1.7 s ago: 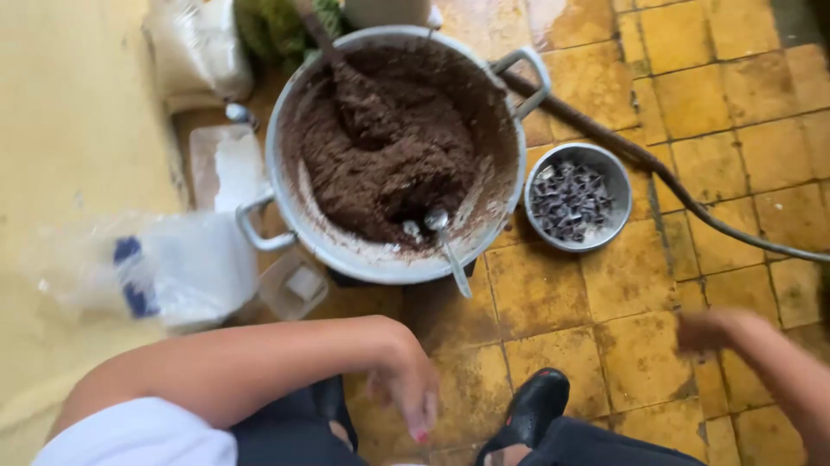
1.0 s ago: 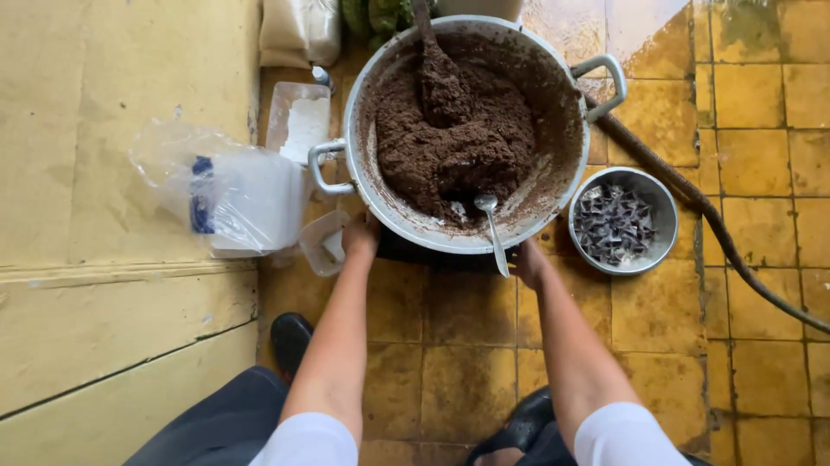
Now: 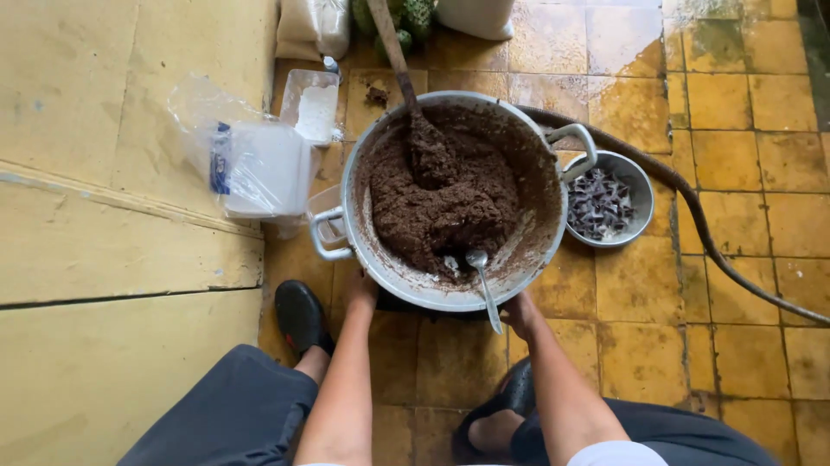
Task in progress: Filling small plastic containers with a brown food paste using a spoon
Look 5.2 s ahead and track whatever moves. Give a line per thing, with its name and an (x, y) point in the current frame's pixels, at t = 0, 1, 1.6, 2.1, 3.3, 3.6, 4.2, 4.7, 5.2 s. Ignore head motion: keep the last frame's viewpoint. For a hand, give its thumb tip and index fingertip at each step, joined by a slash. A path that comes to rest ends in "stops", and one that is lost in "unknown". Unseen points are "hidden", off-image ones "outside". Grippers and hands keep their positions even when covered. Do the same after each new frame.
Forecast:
large aluminium pot of brown paste: (454, 201) (446, 238) stops
black pot stand: (428, 309) hidden hidden (418, 326) stops
metal bowl of wrapped sweets: (606, 199) (606, 199) (605, 259) (613, 321) (596, 323) stops
small square clear plastic tub: (327, 216) (327, 216) (327, 216) (327, 216) (327, 216) (326, 217) (290, 295) (281, 299) (281, 299)
left hand: (371, 265)/(370, 271) (364, 290)/(357, 291) (363, 313)/(355, 312) (359, 352)/(346, 348) (330, 248)/(337, 219) (324, 253)/(332, 245) (296, 296)/(297, 284) (306, 291)/(309, 285) (291, 300)/(293, 289)
right hand: (510, 276)/(493, 285) (565, 253)/(569, 251) (602, 318)/(597, 317) (602, 367)/(599, 364) (530, 310)/(512, 289) (532, 308)/(514, 288) (542, 314)/(519, 286) (548, 326)/(525, 295) (528, 330)/(507, 293)

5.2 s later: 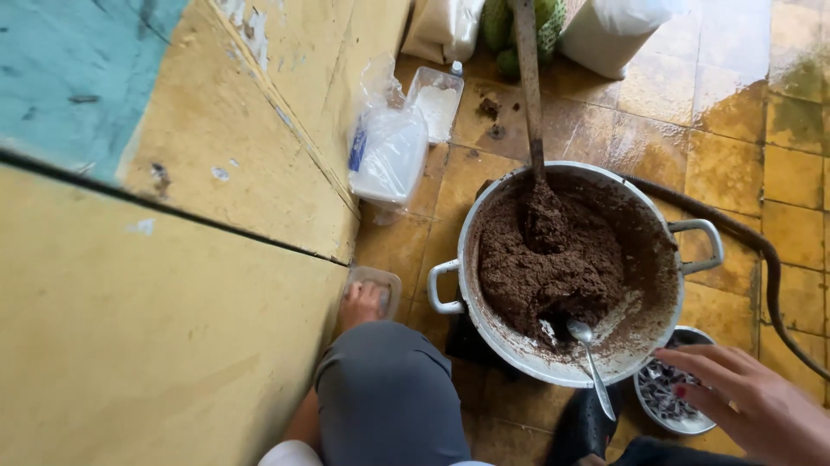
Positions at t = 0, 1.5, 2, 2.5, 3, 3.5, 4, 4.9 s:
metal spoon: (591, 365) (593, 340) (577, 320) (575, 331) (567, 339) (572, 339) (581, 337) (591, 346)
small clear plastic wrapper: hidden (551, 348) (525, 334) (529, 333) (527, 335) (526, 335) (534, 331) (532, 332)
left hand: (374, 300)/(378, 290) (532, 347)/(537, 338) (507, 338)/(512, 328) (510, 338)/(517, 328) (511, 342)/(525, 334) (510, 345)/(526, 338) (521, 347)/(530, 336) (516, 343)/(526, 324)
right hand: (681, 389)/(654, 346) (593, 367)/(591, 366) (596, 337)/(581, 327) (590, 354)/(582, 345) (579, 366)/(569, 353) (584, 365)/(576, 355) (589, 361)/(583, 352) (597, 354)/(588, 345)

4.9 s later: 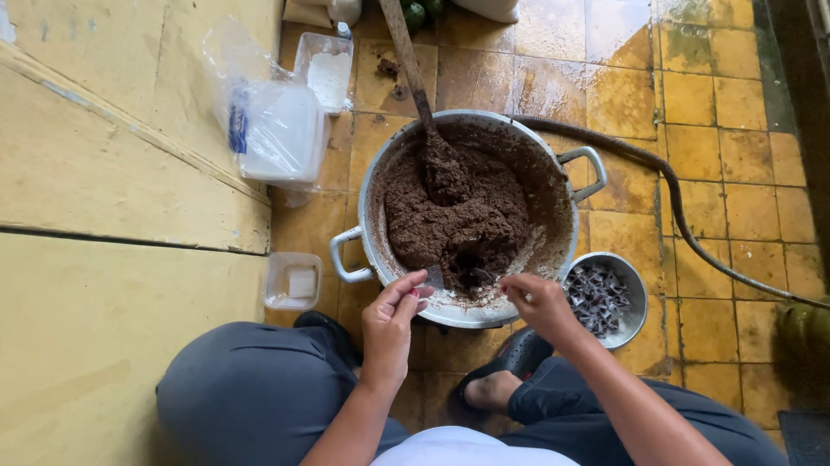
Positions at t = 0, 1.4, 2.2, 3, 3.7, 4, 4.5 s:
metal spoon: (501, 283) (508, 279) (528, 285) (476, 313) (493, 317) (522, 278) (491, 321)
small clear plastic wrapper: (431, 278) (427, 278) (435, 278) (433, 291) (442, 296) (431, 284) (437, 286)
left hand: (416, 292)/(424, 273) (415, 292)/(422, 272) (426, 290)/(429, 265) (437, 307)/(432, 269) (437, 310)/(433, 271) (426, 298)/(415, 263) (418, 290)/(411, 257)
right hand: (506, 290)/(497, 282) (524, 281)/(517, 276) (576, 300)/(561, 288) (515, 359)/(508, 341) (517, 364)/(515, 343) (540, 340)/(543, 314) (480, 328)/(487, 297)

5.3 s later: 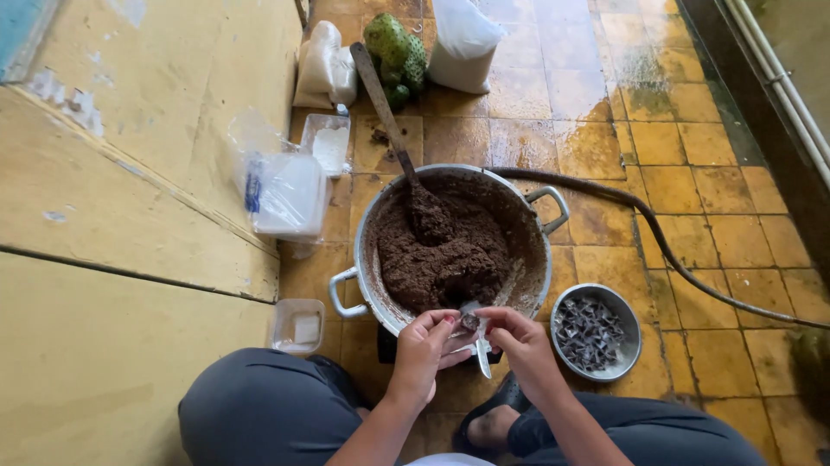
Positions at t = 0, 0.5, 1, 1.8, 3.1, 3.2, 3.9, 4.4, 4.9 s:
small clear plastic wrapper: (469, 321) (464, 321) (456, 326) (468, 334) (454, 313) (455, 314) (453, 322) stops
left hand: (452, 318)/(459, 315) (451, 320)/(460, 309) (469, 338)/(469, 317) (462, 340)/(469, 324) (453, 329)/(454, 309) (452, 327)/(453, 307) (442, 317)/(452, 303) stops
right hand: (491, 329)/(474, 316) (490, 324)/(471, 312) (490, 332)/(477, 324) (484, 333)/(485, 307) (465, 320)/(461, 317) (463, 323)/(461, 320) (462, 317)/(459, 314) (459, 319)/(456, 323) (458, 315)/(461, 315)

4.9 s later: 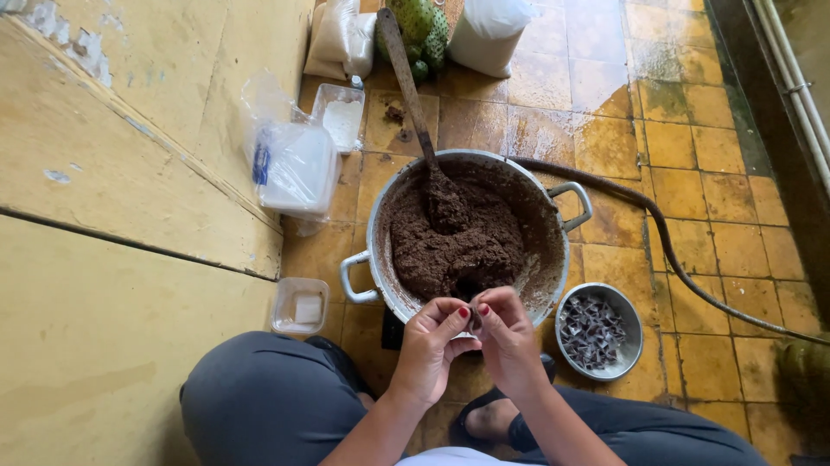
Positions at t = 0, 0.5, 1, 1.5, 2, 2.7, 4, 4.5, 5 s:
small clear plastic wrapper: (473, 317) (466, 306) (467, 303) (466, 307) (464, 306) (484, 280) (487, 282) (478, 266) (482, 272)
left hand: (465, 312)/(467, 310) (458, 307)/(459, 297) (460, 308)/(461, 295) (461, 311)/(466, 299) (461, 311)/(462, 304) (466, 288)/(474, 275) (481, 288)/(485, 283) (474, 276)/(477, 272) (478, 281)/(481, 280)
right hand: (482, 309)/(484, 309) (475, 321)/(472, 303) (476, 313)/(472, 301) (477, 309)/(475, 301) (474, 309)/(474, 305) (498, 281)/(496, 282) (495, 288)/(491, 282) (486, 275)/(482, 271) (488, 281)/(486, 280)

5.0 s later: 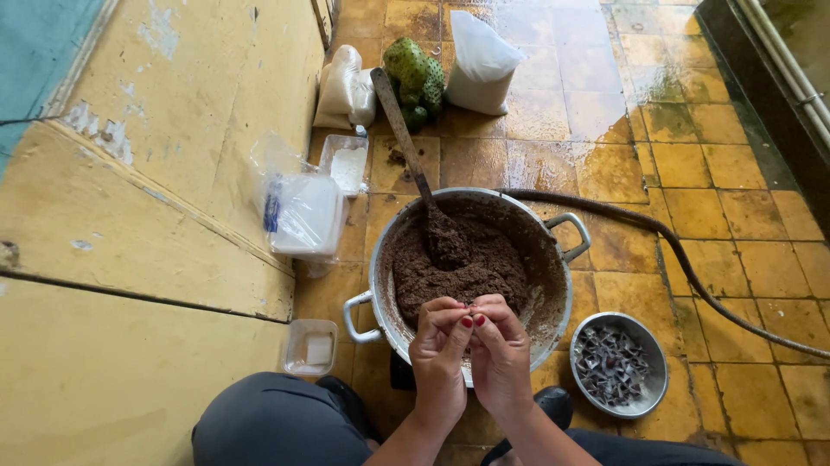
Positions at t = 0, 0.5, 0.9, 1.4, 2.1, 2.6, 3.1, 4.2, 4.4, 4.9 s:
small clear plastic wrapper: (471, 312) (475, 322) (480, 315) (646, 299) hidden hidden hidden hidden hidden hidden
small clear plastic wrapper: hidden hidden hidden hidden hidden hidden hidden hidden (283, 327) (289, 279)
left hand: (467, 320)/(470, 319) (472, 331)/(477, 329) (472, 324)/(460, 304) (413, 318)/(406, 297) (271, 305)/(252, 299) (293, 335)/(298, 333) (304, 344)/(297, 345) (280, 338)/(278, 337) (274, 332)/(275, 331) (283, 296)/(277, 287)
right hand: (478, 321)/(475, 319) (482, 331)/(479, 330) (494, 317)/(491, 310) (659, 292)/(653, 286) (625, 334)/(623, 331) unknown

